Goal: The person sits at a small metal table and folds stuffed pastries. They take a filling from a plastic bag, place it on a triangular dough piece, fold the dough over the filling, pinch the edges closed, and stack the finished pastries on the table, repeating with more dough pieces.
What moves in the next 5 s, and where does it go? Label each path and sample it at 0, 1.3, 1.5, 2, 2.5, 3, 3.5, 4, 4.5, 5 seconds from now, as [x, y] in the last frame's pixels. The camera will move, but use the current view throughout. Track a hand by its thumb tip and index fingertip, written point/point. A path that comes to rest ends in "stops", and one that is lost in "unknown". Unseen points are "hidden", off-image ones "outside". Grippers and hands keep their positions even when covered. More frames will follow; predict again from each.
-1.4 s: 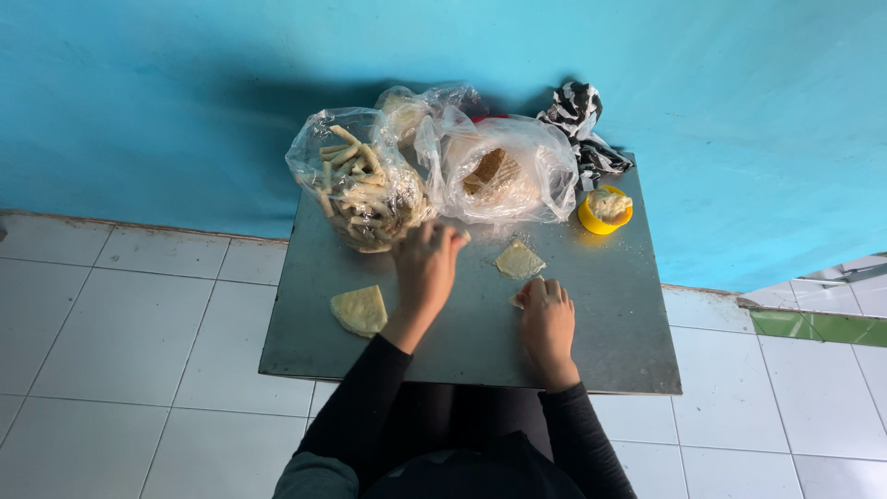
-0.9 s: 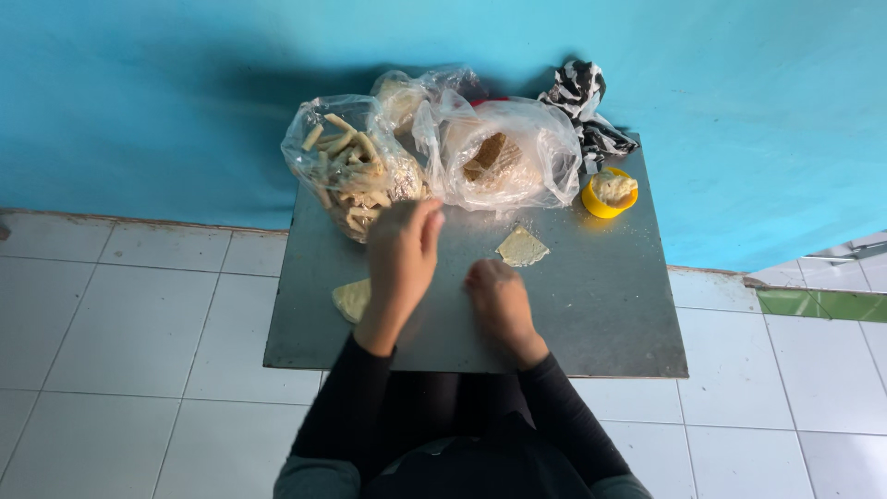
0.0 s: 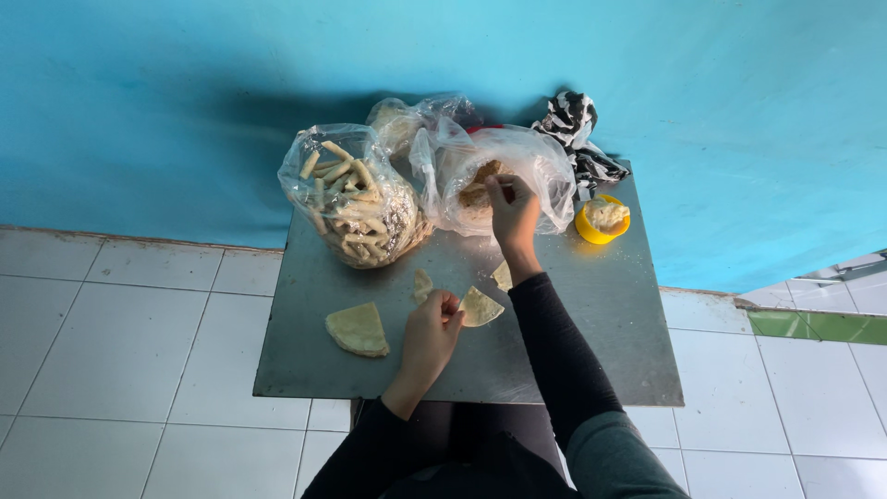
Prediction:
small clear plastic spoon: [496, 184] [495, 307] [492, 310] [507, 309] hidden hidden hidden hidden hidden hidden
right hand: [487, 172]/[488, 175] [524, 302]/[515, 300] [520, 309]/[513, 306] [540, 312]/[533, 311] [506, 212]/[518, 186] [501, 314]/[505, 309] [500, 313]/[502, 309] [485, 317]/[481, 303] [478, 333]/[472, 313] [472, 311]/[474, 303]

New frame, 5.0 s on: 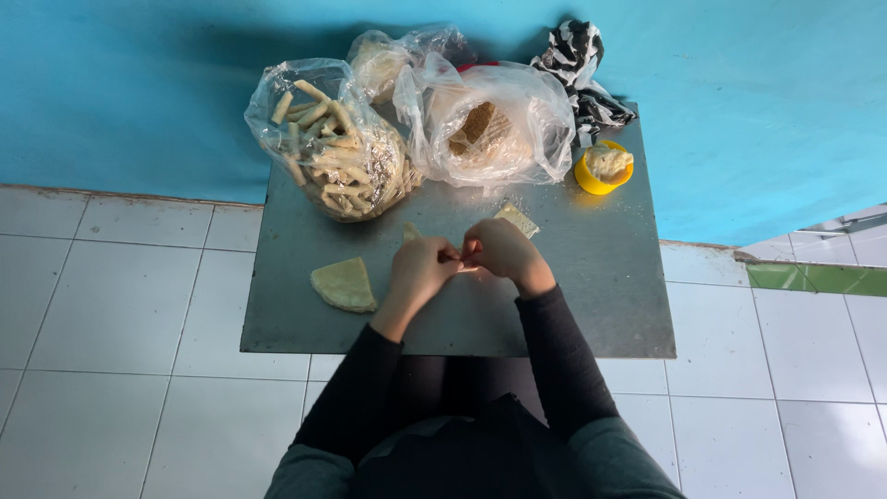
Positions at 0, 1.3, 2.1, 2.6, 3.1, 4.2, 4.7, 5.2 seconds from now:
triangular dough wrapper: [464, 263] [466, 251] [463, 226] [440, 196] hidden hidden hidden hidden
triangular dough wrapper: [516, 220] [516, 220] [516, 220] [516, 220] [516, 220] [457, 259] stops
small clear plastic spoon: hidden hidden hidden hidden hidden [497, 148] [493, 225] [480, 258]
left hand: [461, 265]/[456, 258] [461, 251]/[453, 249] [454, 210]/[443, 194] [462, 195]/[444, 192] [399, 179]/[381, 161] [440, 261]/[430, 252] stops
right hand: [467, 265]/[469, 257] [475, 251]/[477, 244] [464, 215]/[475, 209] [504, 219]/[505, 218] [486, 209]/[487, 201] [516, 138]/[499, 136] [535, 217]/[519, 218] [505, 250]/[498, 250]

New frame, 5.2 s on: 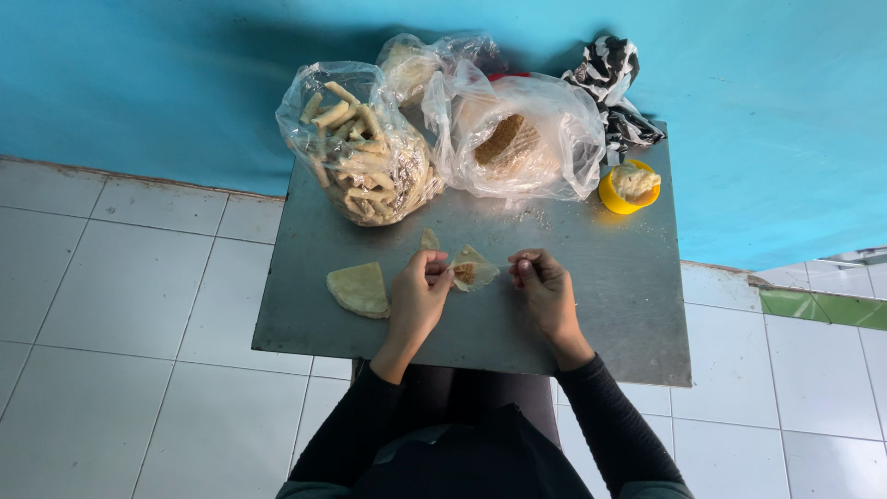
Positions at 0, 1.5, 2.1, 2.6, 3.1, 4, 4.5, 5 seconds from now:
triangular dough wrapper: [471, 269] [478, 269] [472, 266] [470, 267] [469, 262] [470, 258] [469, 255] [466, 231]
left hand: [452, 270]/[445, 256] [469, 276]/[462, 265] [472, 282]/[465, 267] [468, 286]/[470, 275] [467, 263]/[462, 255] [470, 271]/[462, 258] [465, 262]/[458, 255] [461, 207]/[449, 203]
right hand: [520, 262]/[512, 261] [502, 267]/[507, 258] [484, 276]/[480, 266] [481, 288]/[472, 270] [469, 261]/[476, 255] [473, 265]/[478, 256] [474, 258]/[478, 249] [471, 207]/[478, 208]

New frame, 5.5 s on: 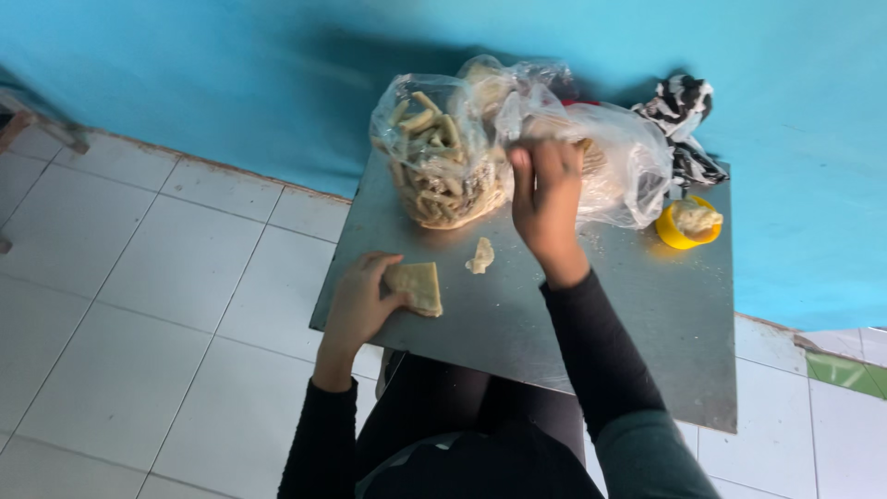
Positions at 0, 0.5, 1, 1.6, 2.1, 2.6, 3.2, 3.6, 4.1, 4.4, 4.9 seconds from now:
thin bunch of dough wrappers: hidden hidden [432, 269] [518, 261] [491, 344] [556, 359] [518, 346] [550, 249] [567, 243] [557, 239] [552, 254]
left hand: [408, 291]/[398, 255] [416, 299]/[407, 263] [430, 288]/[421, 261] [448, 278]/[428, 247] [471, 281]/[523, 266] [506, 322]/[595, 329] [502, 272]/[583, 265] [515, 197]/[593, 209] [571, 240]/[574, 228] [556, 231]/[558, 228] [556, 254]/[553, 238]
right hand: [516, 151]/[513, 151] [419, 310]/[425, 291] [449, 277]/[448, 277] [524, 259]/[515, 257] [505, 370]/[509, 356] [557, 391]/[565, 382] [527, 364]/[533, 350] [559, 266]/[558, 259] [579, 236]/[601, 223] [570, 247]/[564, 240] [569, 256]/[561, 255]

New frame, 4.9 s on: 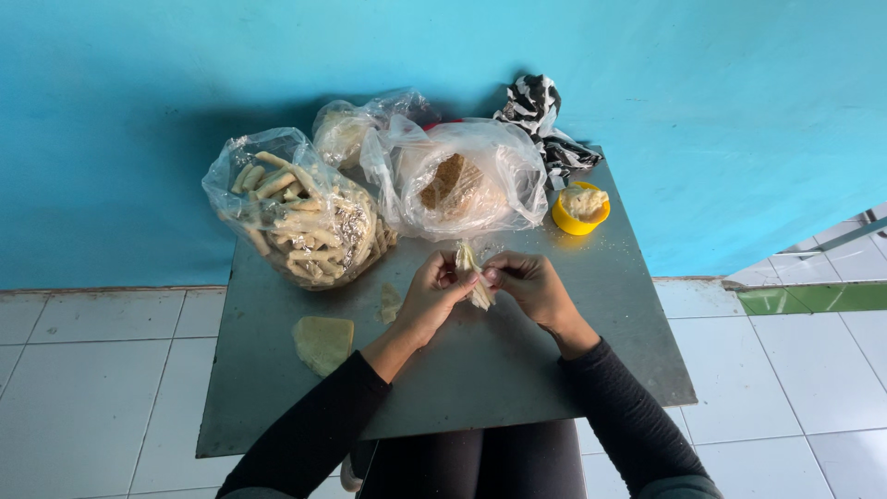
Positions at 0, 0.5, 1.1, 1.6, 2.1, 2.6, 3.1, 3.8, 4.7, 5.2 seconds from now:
thin bunch of dough wrappers: [473, 276] [474, 275] [455, 262] [447, 257] [450, 260] [471, 268] [475, 279] [455, 266] [457, 268] [478, 279]
triangular dough wrapper: hidden hidden [522, 245] [489, 270] [492, 266] [507, 281] hidden hidden hidden hidden
triangular dough wrapper: hidden hidden hidden hidden hidden hidden [502, 256] [493, 275] [501, 281] [501, 281]
left hand: [476, 274]/[469, 260] [469, 272]/[466, 262] [442, 261]/[441, 256] [431, 259]/[430, 256] [436, 262]/[433, 259] [457, 280]/[461, 264] [451, 272]/[458, 275] [435, 262]/[443, 264] [438, 265]/[444, 270] [478, 290]/[484, 282]
right hand: [489, 272]/[482, 273] [487, 265]/[485, 270] [537, 237]/[531, 234] [503, 287]/[499, 280] [498, 288]/[494, 278] [476, 296]/[492, 264] [526, 250]/[520, 249] [505, 287]/[499, 277] [502, 300]/[489, 268] [483, 299]/[491, 276]

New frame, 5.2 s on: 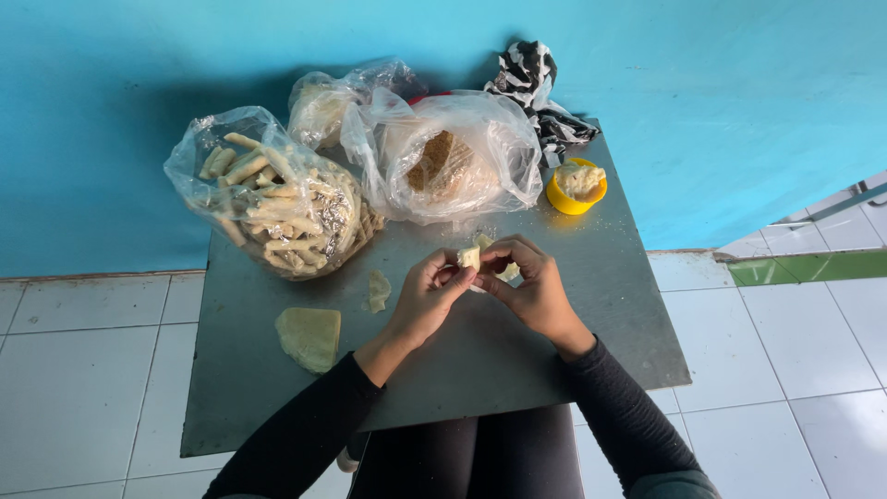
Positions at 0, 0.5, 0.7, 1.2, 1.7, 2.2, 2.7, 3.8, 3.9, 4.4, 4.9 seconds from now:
thin bunch of dough wrappers: [470, 261] [472, 260] [468, 257] [427, 233] [435, 235] [470, 259] [466, 264] [460, 260] [457, 260] [436, 251] [430, 237]
triangular dough wrapper: hidden hidden hidden [518, 231] [482, 259] [490, 258] [490, 258] [490, 258] [490, 258] [490, 258] hidden
triangular dough wrapper: hidden hidden hidden hidden hidden hidden hidden [485, 268] [487, 268] [518, 233] [486, 264]
left hand: [470, 272]/[476, 263] [464, 267]/[468, 263] [463, 265]/[464, 260] [404, 239]/[412, 231] [412, 239]/[417, 237] [462, 267]/[466, 263] [457, 262]/[461, 259] [468, 265]/[463, 254] [465, 264]/[462, 256] [426, 250]/[426, 240] [426, 246]/[418, 234]
right hand: [475, 281]/[484, 258] [489, 265]/[486, 253] [486, 259]/[482, 252] [526, 242]/[525, 236] [493, 284]/[491, 276] [479, 288]/[486, 262] [490, 271]/[482, 264] [498, 255]/[487, 254] [501, 251]/[485, 254] [534, 230]/[528, 227] [498, 296]/[494, 287]

